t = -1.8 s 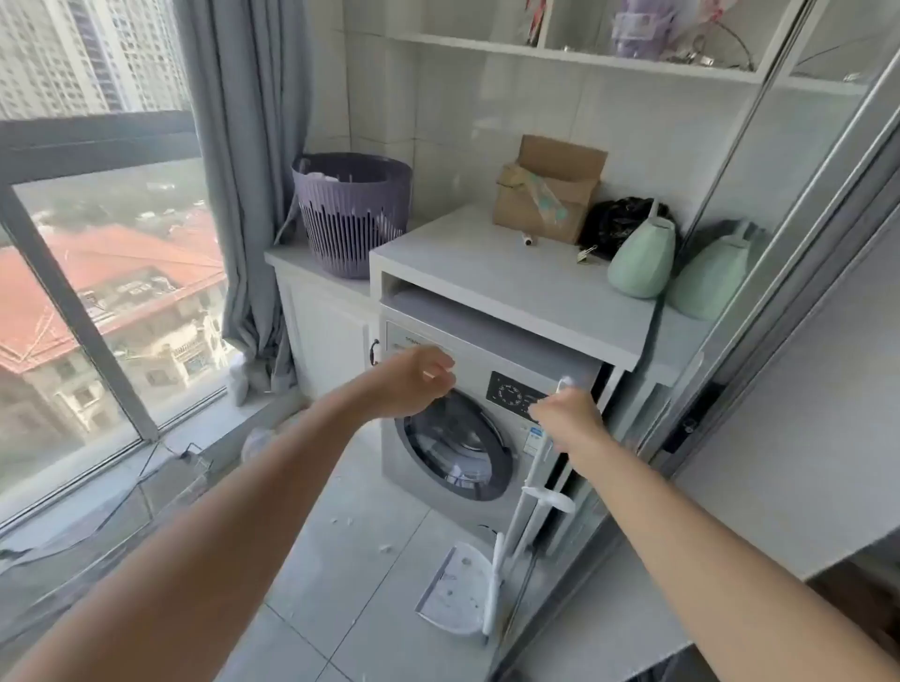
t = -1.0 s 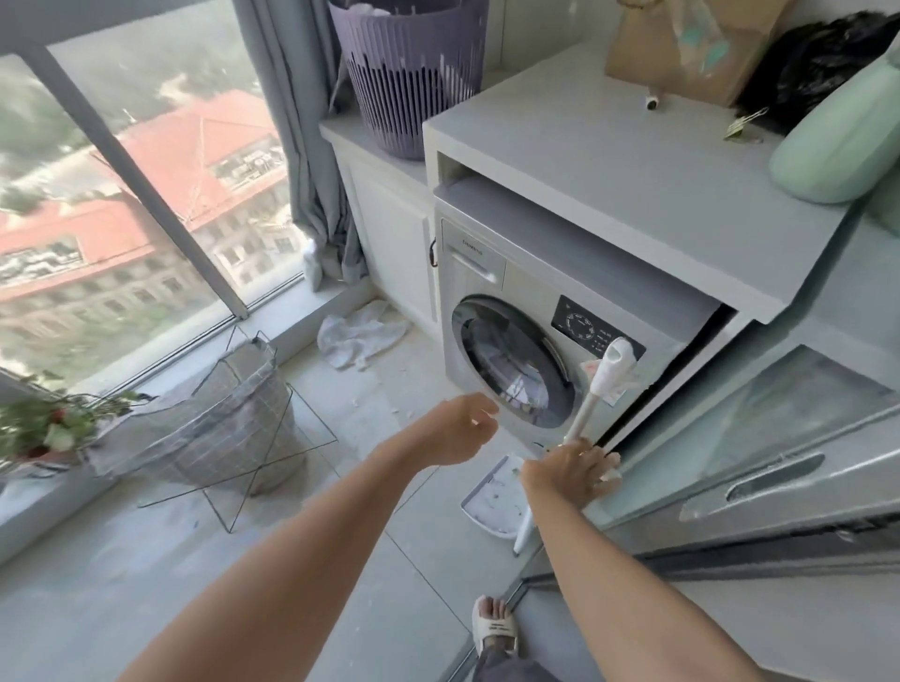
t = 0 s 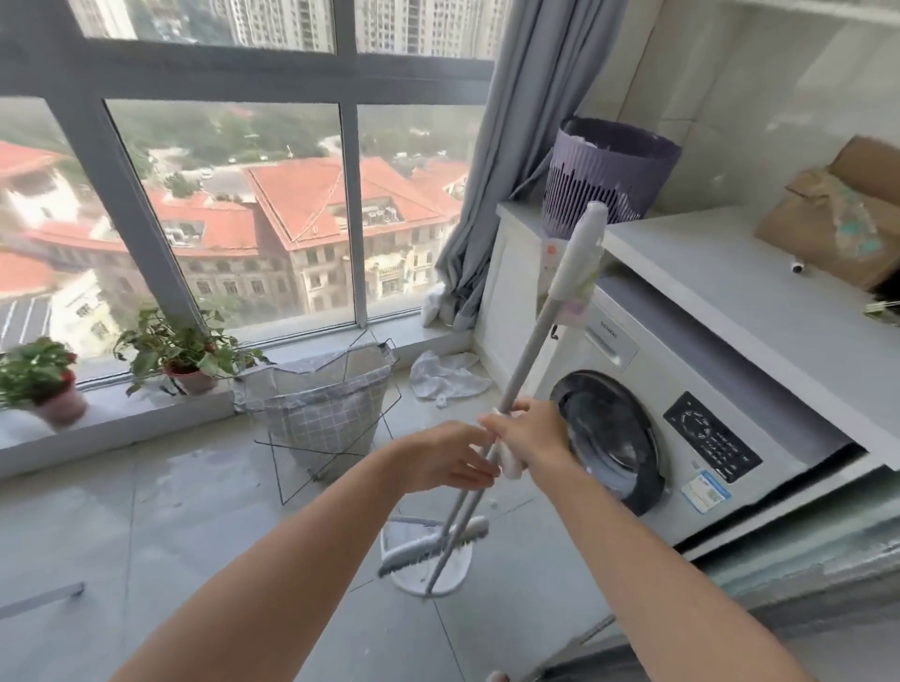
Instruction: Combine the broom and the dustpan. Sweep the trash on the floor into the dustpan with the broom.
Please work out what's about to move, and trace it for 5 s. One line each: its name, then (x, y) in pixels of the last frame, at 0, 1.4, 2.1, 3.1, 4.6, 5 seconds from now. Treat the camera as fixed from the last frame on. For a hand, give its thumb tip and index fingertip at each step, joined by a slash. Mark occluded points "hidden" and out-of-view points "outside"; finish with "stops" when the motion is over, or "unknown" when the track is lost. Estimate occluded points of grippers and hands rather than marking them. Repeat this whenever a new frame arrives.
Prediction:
white broom with gray handle: (506, 408) (459, 458) (565, 404) (494, 448) (530, 454) (523, 466)
white long-handled dustpan: (426, 555) (464, 621) (491, 641) (355, 507) (407, 533) (405, 530)
left hand: (491, 440)/(495, 458) (454, 436)/(448, 471) (461, 411)/(455, 471) (390, 421)/(361, 455) (417, 455)/(388, 481) (414, 459)/(388, 469)
right hand: (480, 418)/(491, 418) (441, 324)/(451, 372) (581, 268)/(575, 301) (530, 409)/(526, 402) (563, 484)/(557, 479) (540, 500)/(530, 498)

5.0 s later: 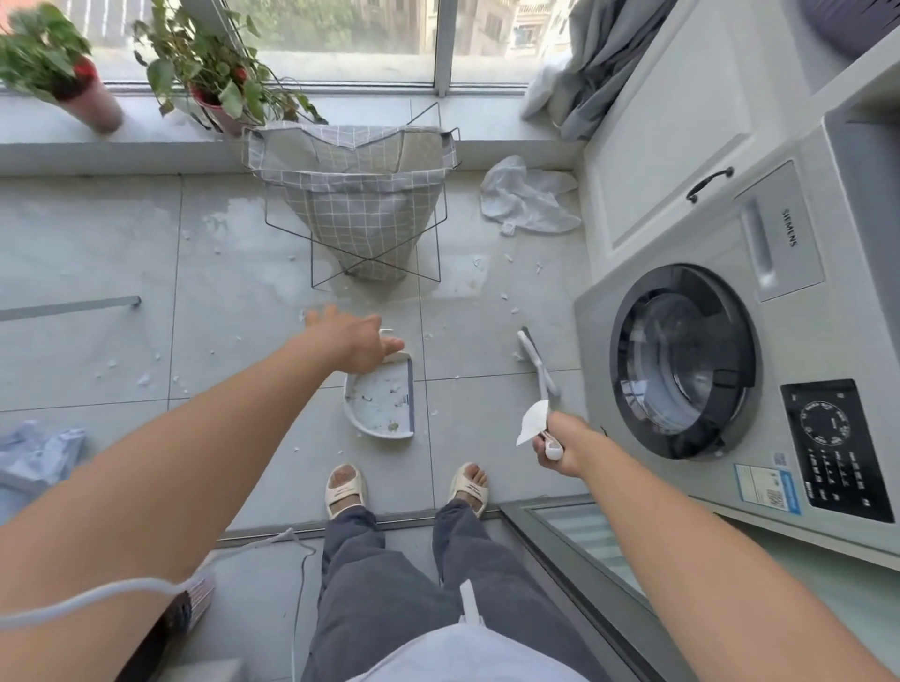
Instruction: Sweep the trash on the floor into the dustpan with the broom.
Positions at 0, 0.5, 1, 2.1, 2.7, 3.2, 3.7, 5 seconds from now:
white broom with gray handle: (543, 382) (473, 418) (443, 449) (442, 444) (348, 479) (367, 482) (458, 380) (592, 267)
white long-handled dustpan: (380, 395) (364, 399) (349, 413) (313, 418) (259, 443) (258, 443) (285, 428) (505, 244)
left hand: (393, 340)/(365, 334) (376, 331)/(363, 306) (368, 348)/(354, 320) (314, 346)/(296, 342) (290, 384)/(271, 370) (289, 389)/(268, 375) (316, 365)/(299, 349) (470, 172)/(441, 200)
right hand: (543, 430)/(533, 422) (537, 465)/(534, 459) (470, 501)/(459, 497) (503, 512)/(494, 512) (403, 519)/(400, 525) (391, 534)/(397, 512) (499, 418)/(496, 427) (640, 297)/(635, 298)

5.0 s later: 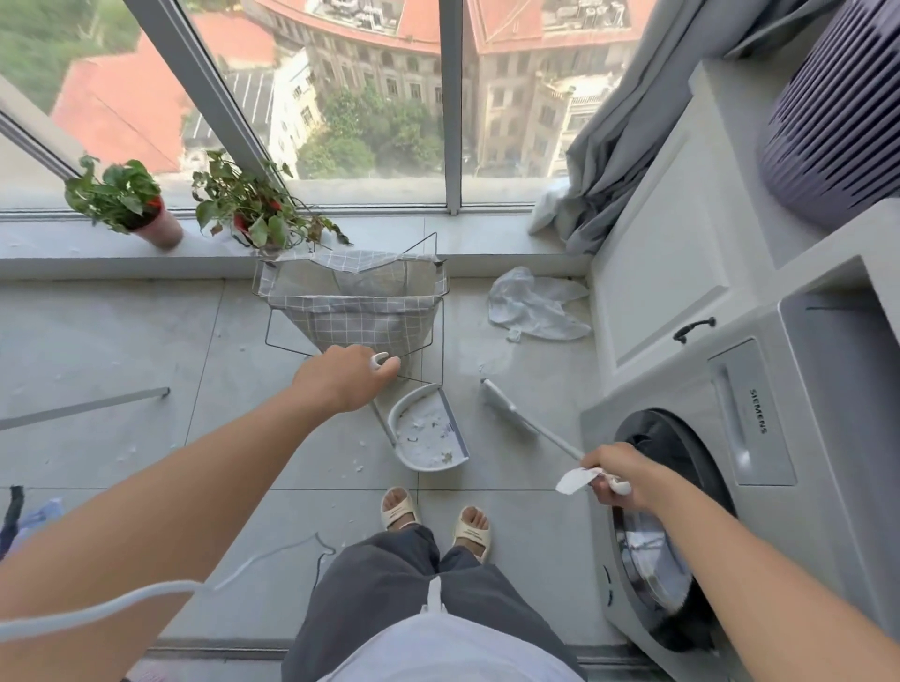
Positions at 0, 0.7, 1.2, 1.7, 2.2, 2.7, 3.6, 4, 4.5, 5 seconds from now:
white broom with gray handle: (541, 432) (497, 365) (524, 326) (555, 357) (540, 428) (527, 442) (501, 480) (535, 417) (501, 462) (500, 480)
white long-handled dustpan: (425, 427) (367, 373) (389, 364) (444, 401) (419, 486) (398, 517) (413, 498) (410, 505) (409, 517) (404, 522)
left hand: (391, 360)/(364, 383) (395, 317)/(359, 339) (419, 305)/(392, 324) (414, 373)/(396, 394) (397, 434)/(377, 456) (383, 461)/(361, 475) (409, 431)/(383, 448) (401, 448)/(374, 465) (399, 472)/(371, 495) (381, 482)/(355, 505)
right hand: (590, 472)/(585, 471) (516, 408)/(511, 405) (571, 360)/(566, 359) (593, 396)/(587, 399) (595, 468)/(593, 471) (575, 480)/(570, 484) (561, 484)/(556, 484) (587, 435)/(584, 434) (565, 457)/(566, 458) (554, 487)/(552, 484)

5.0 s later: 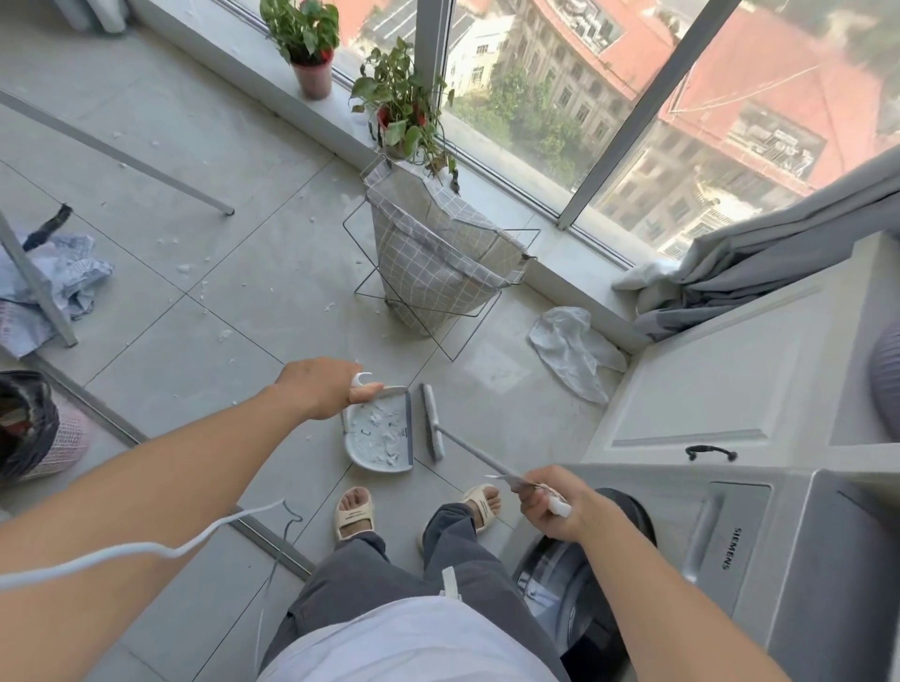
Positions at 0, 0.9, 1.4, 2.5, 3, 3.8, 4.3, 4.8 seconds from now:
white broom with gray handle: (475, 453) (411, 462) (533, 413) (622, 299) (591, 313) (529, 381) (493, 406) (462, 412)
white long-handled dustpan: (378, 430) (301, 439) (323, 425) (499, 323) (490, 327) (426, 372) (396, 399) (373, 422)
left hand: (382, 385)/(348, 389) (283, 381)/(259, 398) (345, 342)/(325, 356) (459, 288)/(439, 306) (467, 300)/(447, 312) (408, 323)/(382, 334) (383, 351)/(363, 360) (368, 362)/(346, 367)
right hand: (516, 489)/(517, 485) (487, 482)/(487, 484) (569, 459)/(573, 454) (639, 313)/(636, 304) (602, 343)/(602, 341) (610, 394)/(599, 409) (542, 429)/(541, 422) (530, 415)/(532, 415)

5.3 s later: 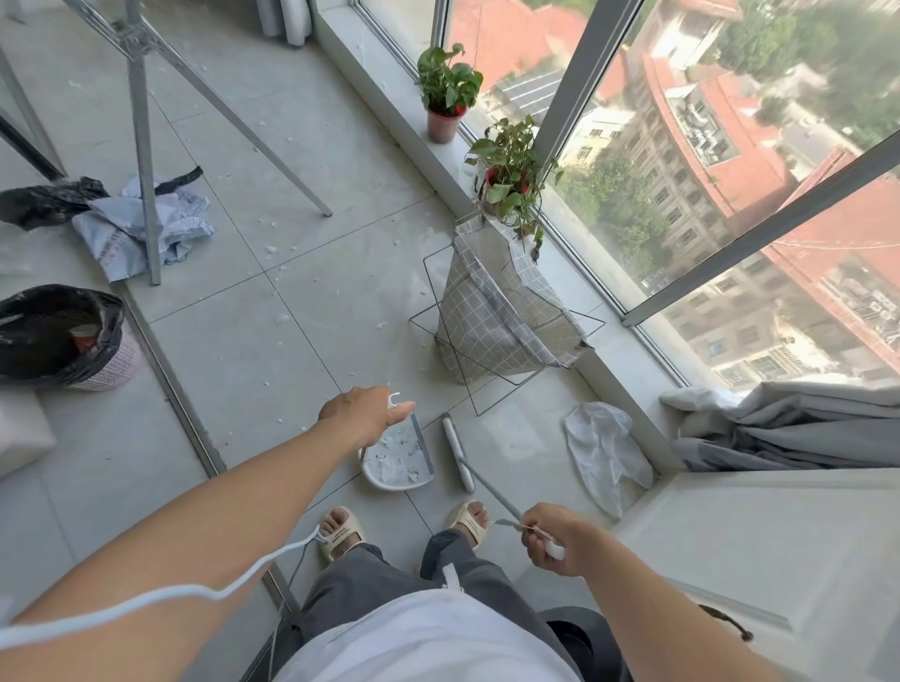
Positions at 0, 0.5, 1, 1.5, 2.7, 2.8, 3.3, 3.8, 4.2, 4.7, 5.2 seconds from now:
white broom with gray handle: (485, 484) (474, 425) (448, 359) (410, 346) (357, 411) (359, 403) (325, 412) (231, 346) (253, 344) (257, 356) (259, 363)
white long-handled dustpan: (395, 451) (358, 450) (297, 426) (294, 406) (271, 501) (268, 507) (249, 527) (233, 482) (227, 454) (224, 465) (224, 487)
left hand: (411, 399)/(388, 391) (320, 378)/(295, 402) (230, 354)/(205, 385) (187, 404)/(178, 445) (220, 472)/(206, 503) (220, 476)/(206, 512) (195, 483)/(182, 508) (171, 496)/(160, 541) (161, 529)/(167, 567) (145, 530)/(154, 568) (145, 535)/(154, 569)
right hand: (527, 534)/(525, 538) (521, 471)/(525, 473) (482, 388)/(482, 393) (442, 369)/(435, 366) (430, 382)/(432, 388) (425, 391)/(430, 397) (391, 367)/(387, 381) (292, 330)/(294, 330) (310, 312)/(311, 314) (313, 335)/(318, 334) (319, 322)/(329, 327)

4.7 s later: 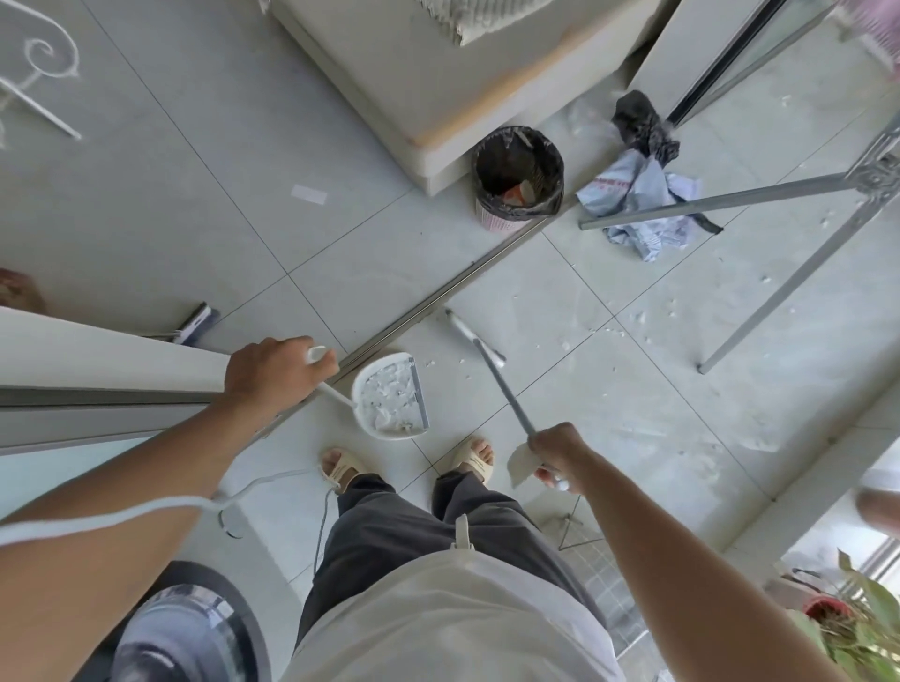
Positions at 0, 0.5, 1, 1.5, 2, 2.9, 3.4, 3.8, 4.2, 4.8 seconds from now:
white broom with gray handle: (505, 389) (496, 397) (506, 416) (539, 421) (376, 495) (491, 525) (707, 566) (722, 569) (673, 492) (706, 504)
white long-handled dustpan: (388, 397) (366, 406) (377, 417) (344, 448) (276, 476) (327, 477) (512, 454) (613, 433) (639, 370) (648, 351)
left hand: (329, 351)/(299, 364) (324, 354)/(297, 367) (306, 373)/(276, 383) (267, 398)/(239, 407) (243, 417)/(224, 415) (283, 380)/(259, 398) (523, 347)/(488, 344) (639, 333)/(607, 326) (688, 326)/(651, 307) (686, 326)/(656, 305)
right hand: (535, 449)/(537, 449) (550, 460)/(546, 468) (592, 474)/(574, 476) (573, 483)/(566, 485) (438, 553)/(440, 554) (550, 600)/(539, 601) (684, 630)/(679, 620) (682, 586)/(694, 592) (657, 574)/(650, 571) (664, 514)/(664, 507)

